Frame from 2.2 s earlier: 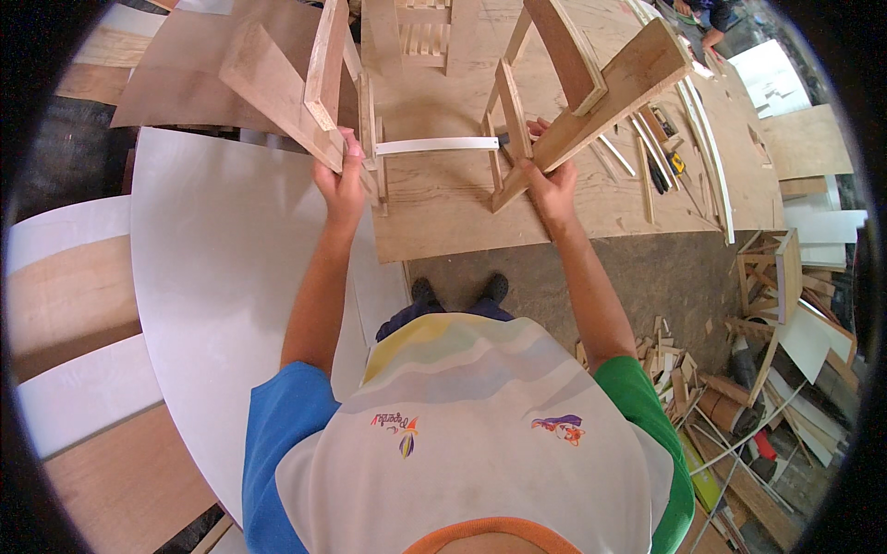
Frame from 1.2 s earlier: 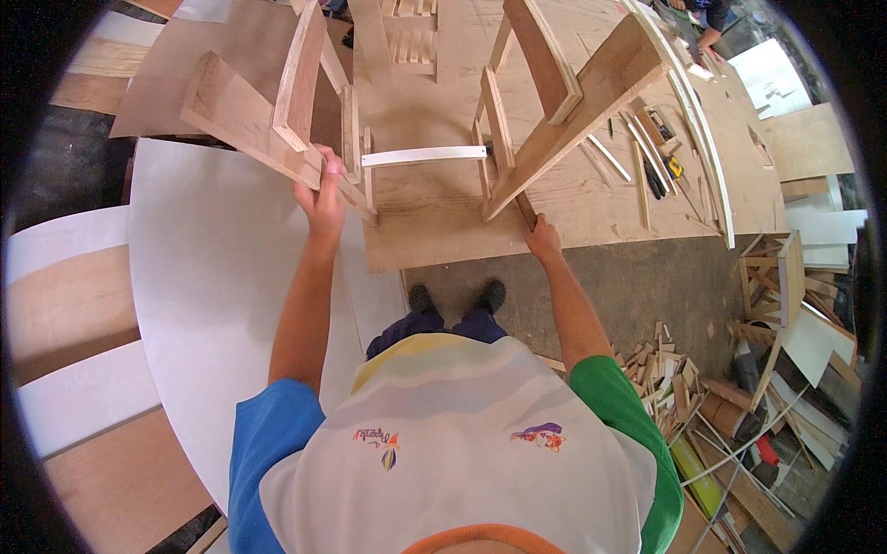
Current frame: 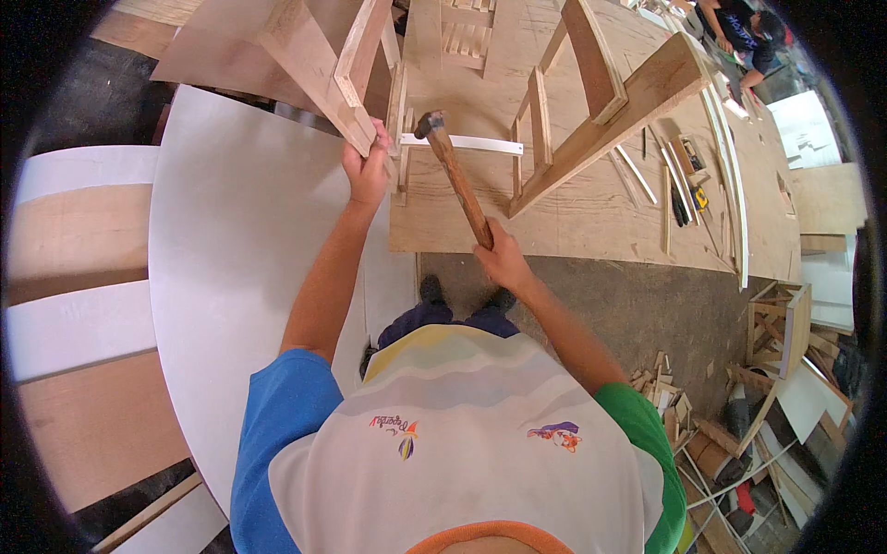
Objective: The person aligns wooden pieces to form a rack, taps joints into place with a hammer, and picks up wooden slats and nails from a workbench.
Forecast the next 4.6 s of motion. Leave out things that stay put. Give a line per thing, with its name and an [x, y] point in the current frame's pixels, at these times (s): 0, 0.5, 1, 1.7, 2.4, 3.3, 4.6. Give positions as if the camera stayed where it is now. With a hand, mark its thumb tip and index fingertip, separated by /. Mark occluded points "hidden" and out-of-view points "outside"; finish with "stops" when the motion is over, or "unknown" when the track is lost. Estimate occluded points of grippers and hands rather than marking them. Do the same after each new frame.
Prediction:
claw hammer with wooden handle: [456, 173] [443, 153] [443, 162] [449, 160] [445, 157] [443, 167] [442, 160]
right hand: [475, 249]/[482, 230] [473, 220]/[475, 201] [478, 223]/[481, 206] [481, 223]/[484, 204] [478, 223]/[481, 207] [477, 226]/[481, 209] [471, 228]/[477, 213]

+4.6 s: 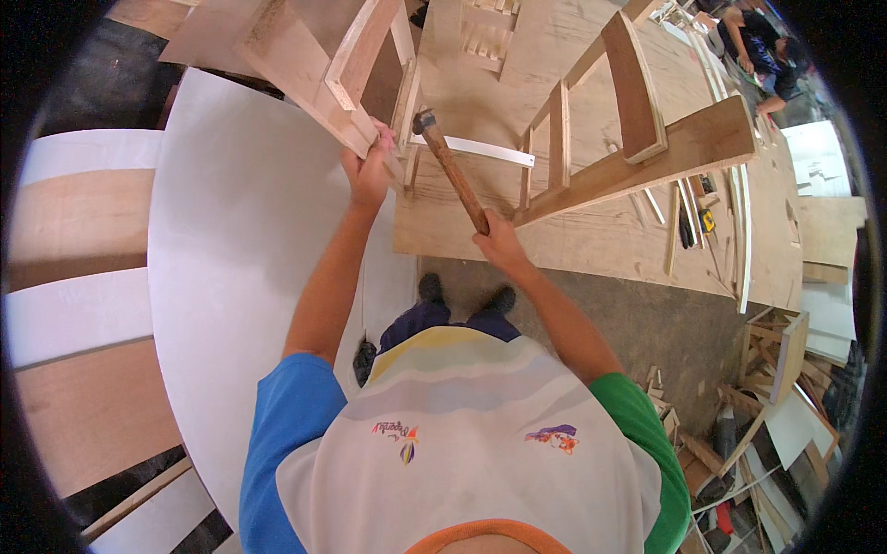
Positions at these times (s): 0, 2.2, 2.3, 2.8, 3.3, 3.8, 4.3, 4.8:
claw hammer with wooden handle: [452, 168] [730, 275] [730, 274] [712, 266] [520, 210] [539, 197] [542, 196] [629, 288]
left hand: [387, 140]/[385, 130] [395, 138]/[395, 132] stops
right hand: [475, 236]/[482, 221] [621, 193]/[637, 206] [620, 193]/[637, 206] [619, 225]/[631, 236] [506, 283]/[523, 278] [522, 264]/[536, 256] [524, 261]/[536, 254] [565, 300]/[577, 300]

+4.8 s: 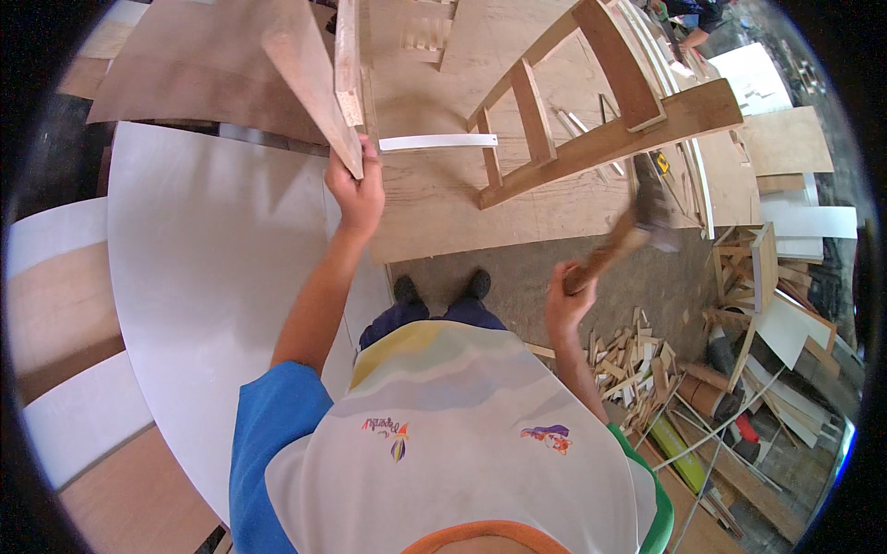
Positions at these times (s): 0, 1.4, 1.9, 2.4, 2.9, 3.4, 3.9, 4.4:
wooden rack frame with white slat: [435, 140] [450, 129] [474, 106] [462, 84] [460, 71] stops
claw hammer with wooden handle: [618, 242] [688, 124] [622, 24] outside outside outside outside [529, 38]
left hand: [369, 148]/[369, 146] [394, 145]/[385, 134] [427, 138]/[417, 137] [435, 112]/[418, 116] [447, 99]/[445, 105] [465, 98]/[455, 103] [466, 102]/[457, 109] [484, 102]/[454, 109]
right hand: [561, 268]/[572, 265] [585, 109]/[592, 119] [549, 47]/[564, 55] [505, 10]/[517, 13] [495, 1]/outside [500, 1]/[508, 3] [496, 2]/[503, 9] [540, 93]/[543, 90]

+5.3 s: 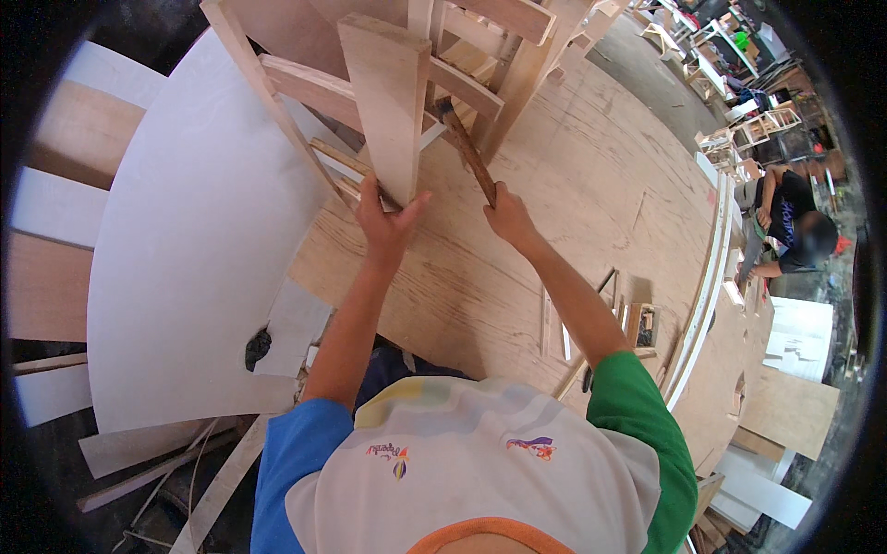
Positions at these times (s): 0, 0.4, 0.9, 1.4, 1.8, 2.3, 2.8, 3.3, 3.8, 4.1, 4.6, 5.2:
wooden rack frame with white slat: [425, 138] [425, 138] [425, 139] [409, 146] [376, 175] [371, 163] [351, 163] [346, 163] [348, 165] [347, 165] [354, 165] [358, 163]
claw hammer with wooden handle: [470, 152] [469, 154] [472, 155] [477, 173] [501, 265] [452, 324] [384, 264] [387, 248] [384, 248] [384, 249] [387, 273] [390, 266]
left hand: [429, 192]/[385, 169] [431, 190]/[386, 166] [432, 191]/[387, 165] [433, 193]/[392, 166] [353, 195]/[323, 180] [272, 89]/[279, 71] [308, 99]/[320, 96] [308, 102]/[321, 98] [308, 103]/[320, 98] [308, 103]/[320, 97] [316, 93]/[327, 92] [317, 89]/[330, 84]
right hand: [487, 205]/[498, 196] [490, 208]/[497, 198] [494, 209]/[500, 198] [495, 228]/[501, 217] [507, 322]/[512, 316] [448, 383]/[459, 373] [368, 326]/[385, 318] [365, 309]/[383, 302] [361, 309]/[374, 304] [361, 312]/[374, 307] [362, 332]/[376, 329] [367, 327]/[382, 322]

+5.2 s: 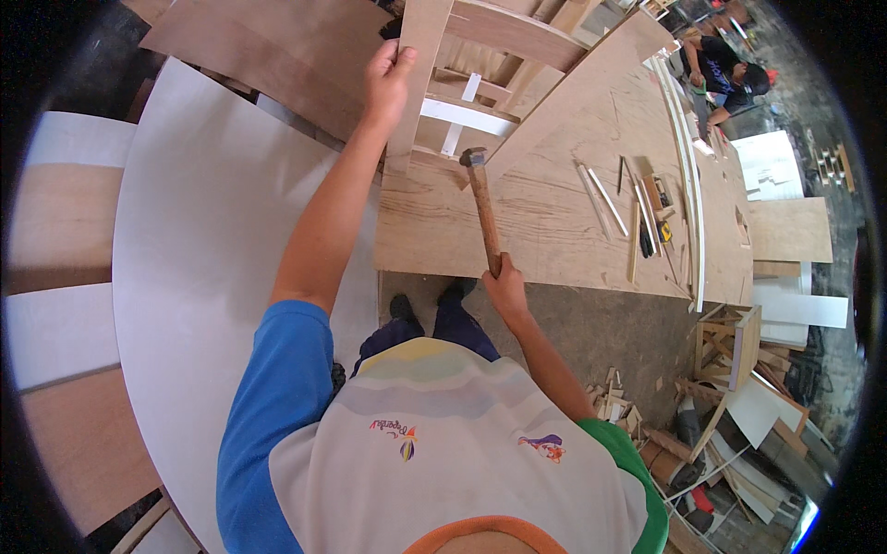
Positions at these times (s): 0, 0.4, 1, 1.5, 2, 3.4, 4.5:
claw hammer with wooden handle: [485, 209] [467, 197] [485, 206] [468, 194] [473, 194] [519, 268] [548, 236]
left hand: [413, 50]/[417, 46] [413, 49]/[419, 47] [412, 47]/[420, 45] [414, 51]/[421, 50] [415, 46]/[422, 46] [400, 163]/[398, 146] [392, 172]/[395, 155]
right hand: [490, 272]/[499, 261] [476, 259]/[485, 248] [489, 269]/[498, 261] [473, 261]/[481, 250] [478, 256]/[487, 245] [506, 326]/[513, 322] [537, 286]/[540, 284]

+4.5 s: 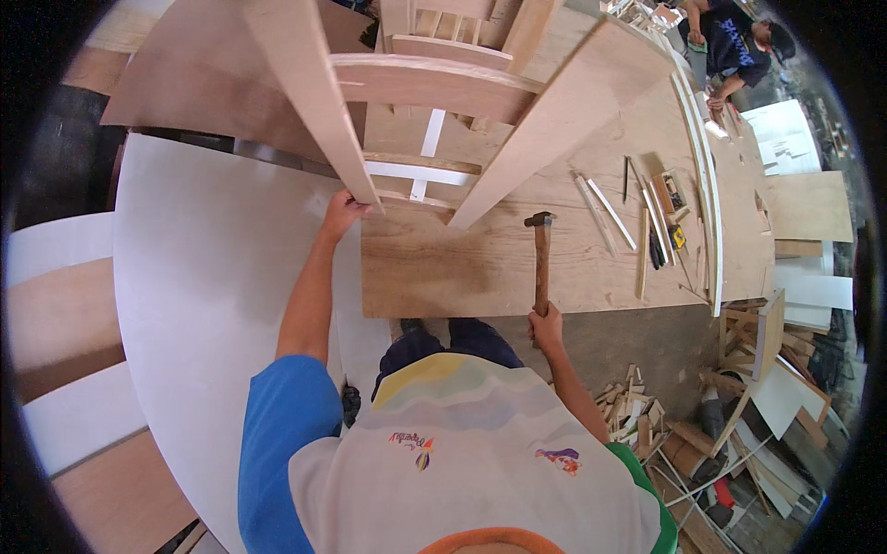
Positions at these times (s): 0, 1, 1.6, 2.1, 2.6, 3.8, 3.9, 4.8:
wooden rack frame with white slat: [428, 152] [407, 156] [417, 156] [428, 149] [427, 148] [425, 157] stops
claw hammer with wooden handle: [542, 260] [539, 248] [554, 230] stops
right hand: [533, 315]/[536, 311] [533, 300]/[536, 300] [551, 271]/[563, 256] [471, 202]/[474, 186] [478, 199]/[483, 177] [480, 202]/[477, 183] [480, 202]/[477, 183] [467, 209]/[474, 188]

